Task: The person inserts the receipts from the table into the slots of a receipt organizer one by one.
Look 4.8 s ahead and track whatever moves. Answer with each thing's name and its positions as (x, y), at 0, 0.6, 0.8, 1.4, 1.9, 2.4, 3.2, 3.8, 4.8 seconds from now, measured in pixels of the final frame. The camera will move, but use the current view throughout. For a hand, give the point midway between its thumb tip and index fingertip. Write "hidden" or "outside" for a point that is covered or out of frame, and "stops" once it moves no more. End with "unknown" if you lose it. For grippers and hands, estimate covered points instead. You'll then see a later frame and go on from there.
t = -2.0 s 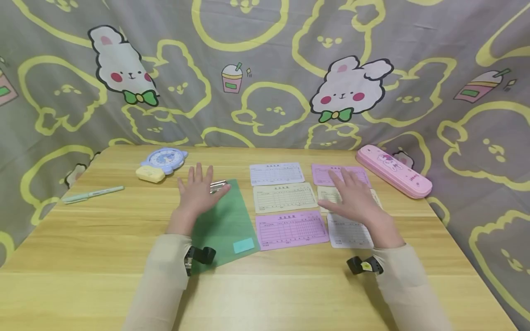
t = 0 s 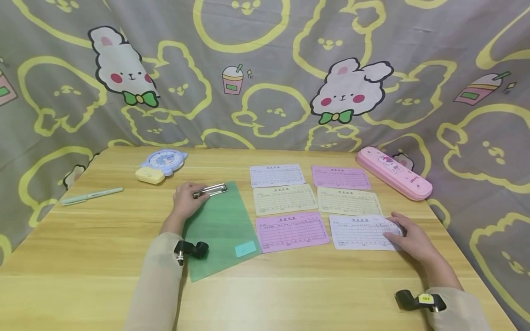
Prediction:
white receipt: (365, 233) (368, 233) (371, 232) (365, 210) (302, 197) (255, 208) (222, 214) (216, 212) (215, 211)
right hand: (389, 226) (395, 224) (401, 228) (399, 209) (334, 195) (283, 198) (249, 204) (238, 205) (238, 204)

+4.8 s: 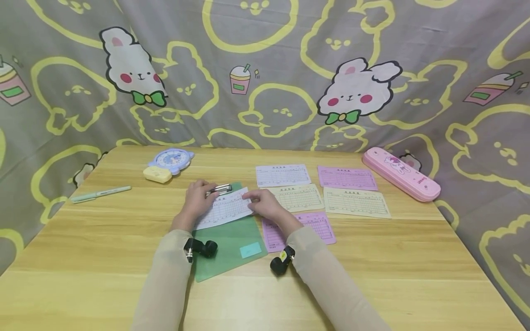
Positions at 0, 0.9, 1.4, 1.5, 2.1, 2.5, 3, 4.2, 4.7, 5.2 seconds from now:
right hand: (245, 203) (243, 200) (240, 197) (240, 197) (238, 197) (239, 197) (239, 197) (309, 206) (324, 220) (321, 226)

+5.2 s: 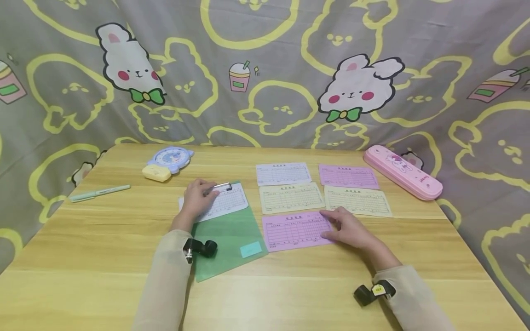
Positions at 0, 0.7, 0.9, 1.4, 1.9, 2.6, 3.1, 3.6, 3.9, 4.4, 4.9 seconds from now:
purple receipt: (298, 231) (297, 233) (297, 234) (296, 233) (297, 232) (299, 228) (302, 220) (280, 203) (258, 209) (232, 216) (220, 216)
right hand: (322, 225) (322, 225) (323, 225) (321, 224) (322, 224) (326, 216) (335, 206) (318, 193) (291, 197) (263, 205) (249, 206)

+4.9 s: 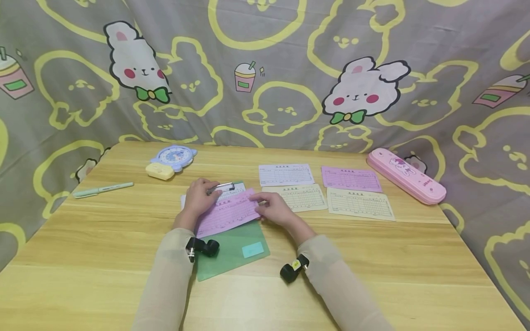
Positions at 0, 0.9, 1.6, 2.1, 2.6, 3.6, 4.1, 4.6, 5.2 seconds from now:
purple receipt: (227, 214) (221, 208) (219, 205) (219, 203) (219, 201) stops
right hand: (252, 206) (244, 202) (243, 199) (243, 196) (243, 195) (247, 201) (253, 202) (299, 194) (369, 191)

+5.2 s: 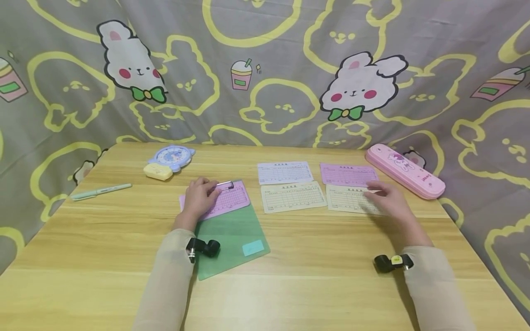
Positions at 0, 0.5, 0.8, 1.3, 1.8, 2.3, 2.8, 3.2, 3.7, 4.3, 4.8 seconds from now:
yellow receipt: (354, 200) (354, 200) (358, 200) (361, 200) (366, 202) (365, 199) (361, 184) (323, 185) (278, 199) (240, 206) (226, 208)
right hand: (368, 188) (390, 194) (386, 196) (388, 198) (392, 199) (394, 200) (393, 187) (353, 185) (307, 191) (267, 196) (250, 201)

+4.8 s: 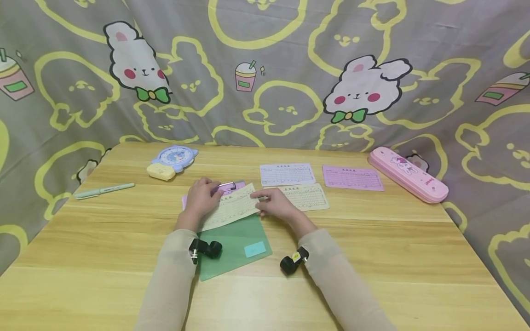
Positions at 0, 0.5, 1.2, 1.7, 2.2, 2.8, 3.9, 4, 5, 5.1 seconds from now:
yellow receipt: (229, 209) (223, 207) (221, 205) (221, 202) stops
right hand: (253, 202) (246, 203) (245, 201) (243, 197) (243, 196) (243, 197) (299, 188) (308, 186) (317, 193) (318, 193)

